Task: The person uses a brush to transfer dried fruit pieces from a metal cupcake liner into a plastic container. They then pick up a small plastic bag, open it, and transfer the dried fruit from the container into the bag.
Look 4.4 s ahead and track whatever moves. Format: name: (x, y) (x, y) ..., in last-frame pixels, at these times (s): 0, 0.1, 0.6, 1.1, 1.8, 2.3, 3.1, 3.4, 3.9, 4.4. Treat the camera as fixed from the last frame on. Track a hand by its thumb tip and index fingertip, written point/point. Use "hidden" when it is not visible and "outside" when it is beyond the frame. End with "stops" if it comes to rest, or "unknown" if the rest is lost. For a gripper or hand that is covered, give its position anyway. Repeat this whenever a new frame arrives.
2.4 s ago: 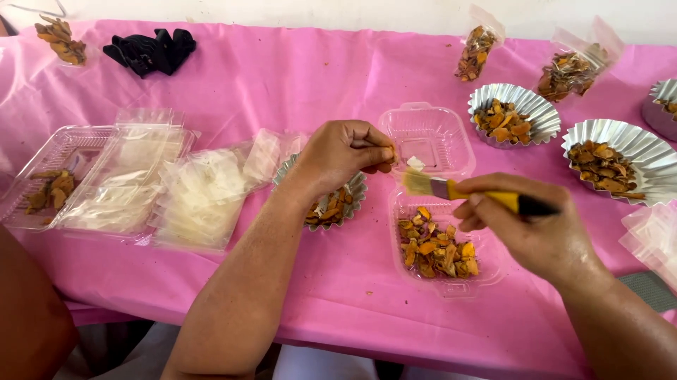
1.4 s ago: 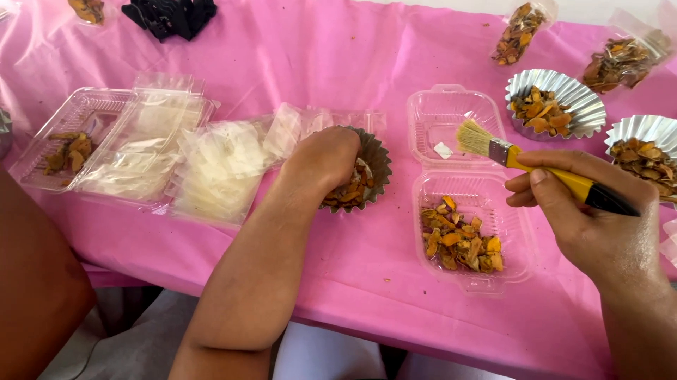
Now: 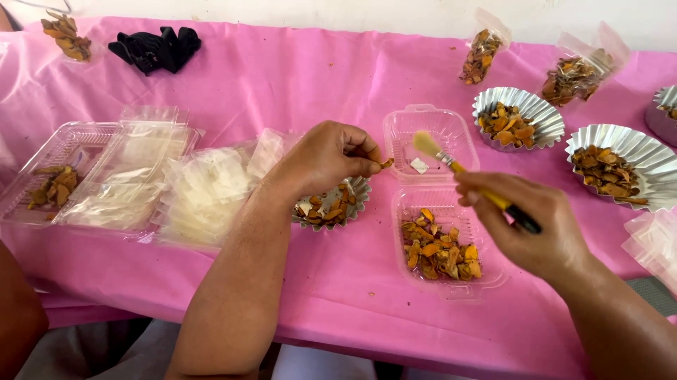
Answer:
yellow-handled paintbrush: (473, 179) (481, 176) (531, 154) (518, 158) (514, 168) (453, 192) (538, 149) (538, 155) (544, 150) (526, 156)
dried fruit piece: hidden hidden hidden hidden hidden hidden (413, 141) (413, 146) (443, 197) (439, 191)
left hand: (378, 170)/(381, 167) (380, 170)/(384, 166) (409, 215)/(415, 221) (313, 196)/(321, 197) (311, 175)/(327, 177) (381, 156)/(387, 132) (402, 150)/(391, 95) (402, 155)/(398, 100) (428, 202)/(439, 175) (317, 207)/(326, 214)
right hand: (471, 203)/(456, 182) (484, 195)/(468, 171) (541, 161)/(522, 144) (531, 165)/(514, 154) (517, 172)/(499, 155) (460, 214)/(444, 195) (550, 165)/(527, 149) (554, 168)/(529, 159) (561, 150)/(536, 142) (539, 158)/(518, 151)

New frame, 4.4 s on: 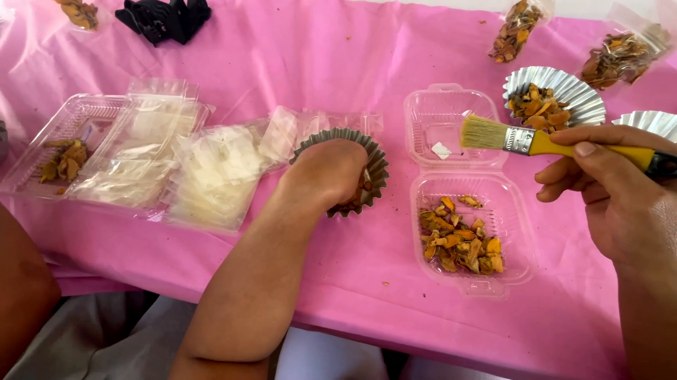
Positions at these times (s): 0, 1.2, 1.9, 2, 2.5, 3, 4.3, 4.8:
yellow-handled paintbrush: (566, 145) (517, 178) (513, 193) (528, 170) (538, 156) (555, 149) (545, 161) (542, 169)
dried fruit piece: hidden (364, 134) (428, 127) (429, 123) (493, 183) (465, 151) hidden hidden
left hand: (331, 191)/(341, 199) (349, 129)/(367, 124) (418, 127)/(420, 78) (421, 124)/(420, 68) (488, 183)/(519, 134) (452, 157)/(457, 162) (319, 176)/(339, 181) (328, 166)/(337, 168)
right hand: (581, 147)/(556, 139) (511, 190)/(495, 172) (510, 201)/(491, 182) (520, 181)/(504, 165) (510, 182)/(519, 147) (527, 187)/(529, 162) (541, 173)/(526, 157) (536, 178)/(523, 165)

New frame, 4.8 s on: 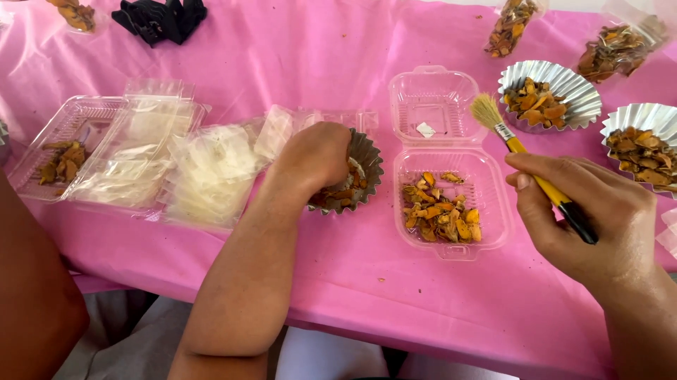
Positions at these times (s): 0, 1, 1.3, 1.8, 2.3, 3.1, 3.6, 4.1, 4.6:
yellow-handled paintbrush: (530, 165) (470, 186) (506, 145) (511, 149) (536, 151) (548, 152) (536, 156) (533, 162) (509, 182)
dried fruit piece: hidden hidden (446, 138) (476, 174) (455, 151) (455, 166) hidden hidden hidden
left hand: (321, 165)/(330, 167) (397, 133)/(410, 81) (433, 141)/(445, 77) (465, 174)/(489, 125) (445, 155)/(449, 159) (442, 164)/(438, 167) (328, 162)/(336, 167) (311, 183)/(325, 185) (359, 130)/(359, 135)
right hand: (525, 174)/(512, 161) (478, 207)/(462, 187) (503, 166)/(490, 143) (485, 183)/(494, 149) (511, 186)/(511, 167) (538, 162)/(525, 150) (530, 163)/(518, 155) (525, 169)/(514, 158) (502, 201)/(488, 179)

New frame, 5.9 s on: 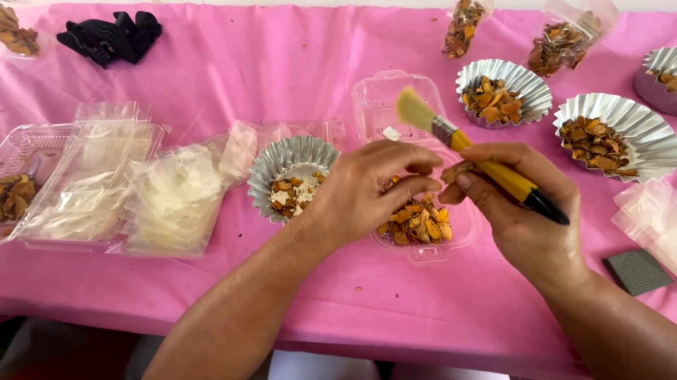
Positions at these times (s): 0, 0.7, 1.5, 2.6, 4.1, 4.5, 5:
yellow-handled paintbrush: (478, 155) (440, 206) (506, 147) (508, 145) (466, 173) (452, 184) (485, 164)
dried fruit piece: (457, 171) (394, 129) (339, 111) hidden (368, 146) (367, 148) (381, 157)
left hand: (436, 184)/(443, 168) (383, 142)/(381, 151) (363, 173)/(402, 170) (366, 134)/(367, 148) (364, 147)/(362, 118) (372, 158)/(371, 121) (378, 159)/(375, 119)
right hand: (460, 183)/(463, 158) (452, 229)/(435, 214) (503, 161)/(492, 150) (508, 157)/(491, 146) (467, 188)/(445, 178) (459, 198)/(440, 180) (487, 163)/(467, 159)

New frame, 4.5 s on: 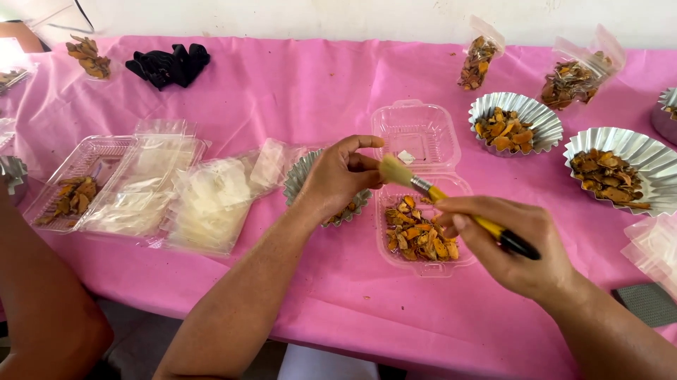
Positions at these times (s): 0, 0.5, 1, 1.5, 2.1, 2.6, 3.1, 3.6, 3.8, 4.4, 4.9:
yellow-handled paintbrush: (455, 205) (488, 188) (518, 172) (514, 177) (502, 177) (467, 200) (502, 168) (505, 176) (496, 179) (490, 181) (477, 182)
dried fruit piece: (382, 169) (394, 177) (393, 175) hidden hidden hidden hidden hidden hidden hidden hidden
dried fruit piece: hidden hidden hidden hidden hidden hidden hidden hidden hidden (352, 172) (386, 168)
left hand: (385, 178)/(386, 145) (391, 180)/(390, 144) (390, 178)/(393, 147) (331, 187)/(382, 178) (327, 209)/(341, 215) (379, 178)/(380, 154) (399, 183)/(401, 148) (348, 194)/(340, 198) (309, 216)/(321, 219) (337, 176)/(347, 176) (380, 177)/(382, 174)
right hand: (461, 218)/(445, 200) (490, 188)/(471, 183) (519, 166)/(499, 165) (514, 172)/(494, 169) (505, 177)/(484, 172) (474, 209)/(455, 196) (497, 175)/(484, 164) (502, 181)/(487, 171) (495, 185)/(480, 174) (487, 189)/(473, 178) (472, 197)/(460, 180)

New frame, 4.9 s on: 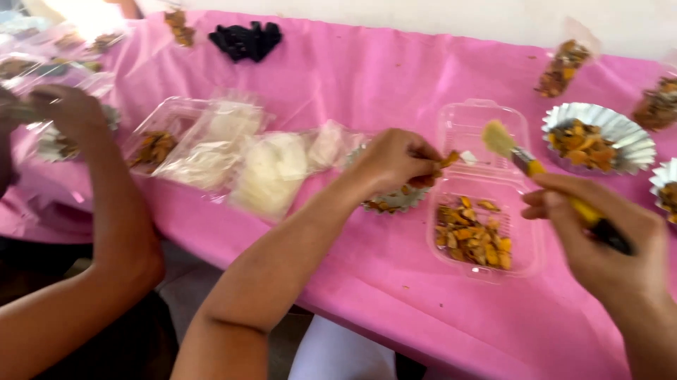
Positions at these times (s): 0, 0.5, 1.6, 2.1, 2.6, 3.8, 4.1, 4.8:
yellow-handled paintbrush: (552, 186) hidden (641, 154) (606, 164) (591, 168) (546, 206) (542, 189) (588, 179)
dried fruit piece: (449, 160) (486, 139) (503, 188) (501, 213) stops
dried fruit piece: hidden hidden hidden hidden hidden (454, 139) (449, 141) (474, 158)
left hand: (440, 169)/(441, 167) (482, 136)/(487, 128) (484, 187)/(490, 190) (370, 170)/(380, 171) (380, 199)/(384, 186) (448, 145)/(453, 138) (449, 147)/(451, 140) (473, 163)/(477, 159)

